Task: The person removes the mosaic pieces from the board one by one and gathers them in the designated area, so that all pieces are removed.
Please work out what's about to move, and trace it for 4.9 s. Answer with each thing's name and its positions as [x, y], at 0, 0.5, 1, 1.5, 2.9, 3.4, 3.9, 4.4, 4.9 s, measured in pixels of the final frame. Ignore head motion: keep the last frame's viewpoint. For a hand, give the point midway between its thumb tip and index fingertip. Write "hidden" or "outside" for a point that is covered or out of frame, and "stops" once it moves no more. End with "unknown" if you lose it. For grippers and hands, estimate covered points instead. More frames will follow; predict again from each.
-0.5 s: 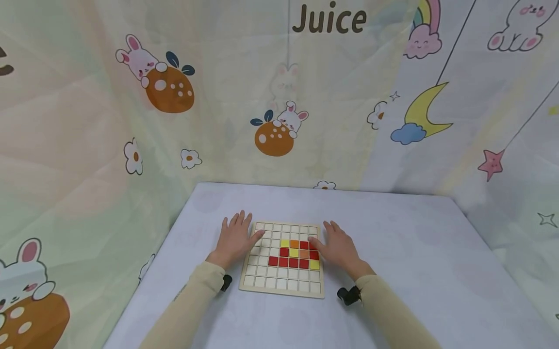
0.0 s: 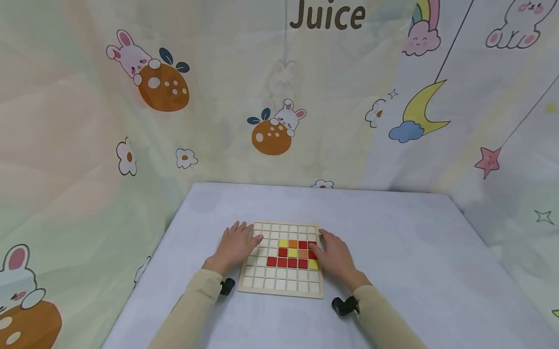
red mosaic tile: [313, 244] [313, 244] [313, 244] [310, 245] [310, 245] [310, 244] [310, 244] [317, 237] [325, 235]
left hand: [258, 232] [254, 238] [251, 241] stops

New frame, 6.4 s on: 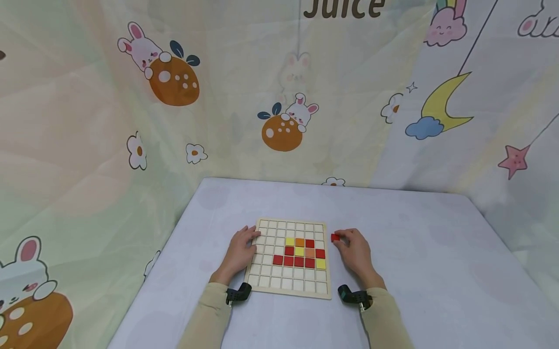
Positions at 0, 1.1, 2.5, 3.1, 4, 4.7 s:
right hand: [338, 239] [340, 236] [323, 254] [325, 255] [322, 255] [323, 250]

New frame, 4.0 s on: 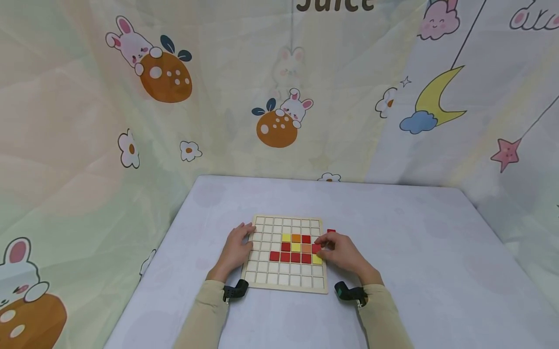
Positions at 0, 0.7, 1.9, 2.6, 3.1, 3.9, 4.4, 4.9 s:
red mosaic tile: [316, 248] [318, 243] [342, 233] stops
right hand: [319, 250] [320, 246] [347, 233] [349, 234] [348, 235] [349, 234] [349, 233] [340, 239]

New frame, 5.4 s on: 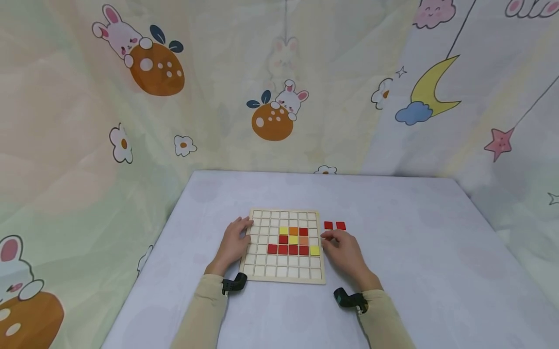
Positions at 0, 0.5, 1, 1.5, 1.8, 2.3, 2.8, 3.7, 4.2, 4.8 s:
yellow mosaic tile: [314, 250] [315, 249] [315, 251] [315, 251] [314, 251] [318, 247] [331, 236] [348, 230] [350, 229] [355, 227]
right hand: [324, 241] [316, 251] [316, 254] [315, 254] [314, 254] [317, 250] [331, 239] [350, 231] [352, 230] [357, 228]

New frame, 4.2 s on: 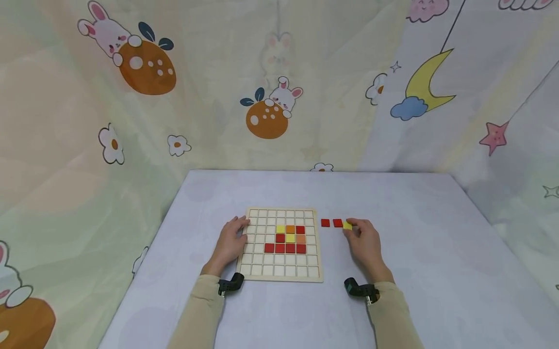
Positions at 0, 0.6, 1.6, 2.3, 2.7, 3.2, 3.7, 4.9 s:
right hand: [349, 227] [354, 225] [356, 223] [358, 223] [356, 225] [344, 227] [326, 234] [301, 251]

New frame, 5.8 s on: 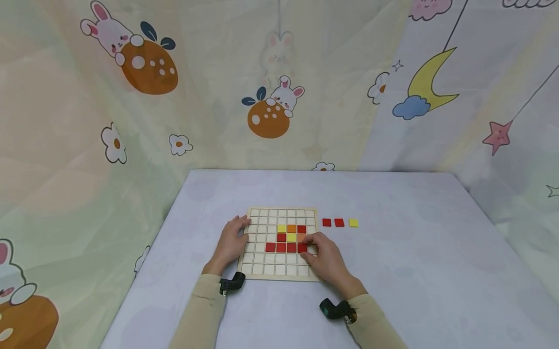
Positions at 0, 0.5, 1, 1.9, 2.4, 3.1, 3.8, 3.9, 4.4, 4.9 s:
red mosaic tile: [302, 248] [302, 247] [307, 242] [323, 235] [328, 235] [329, 233] [329, 233] [329, 233] [329, 234] hidden
right hand: [303, 251] [302, 249] [307, 245] [324, 236] [330, 236] [331, 233] [331, 233] [331, 233] [324, 235] [311, 240]

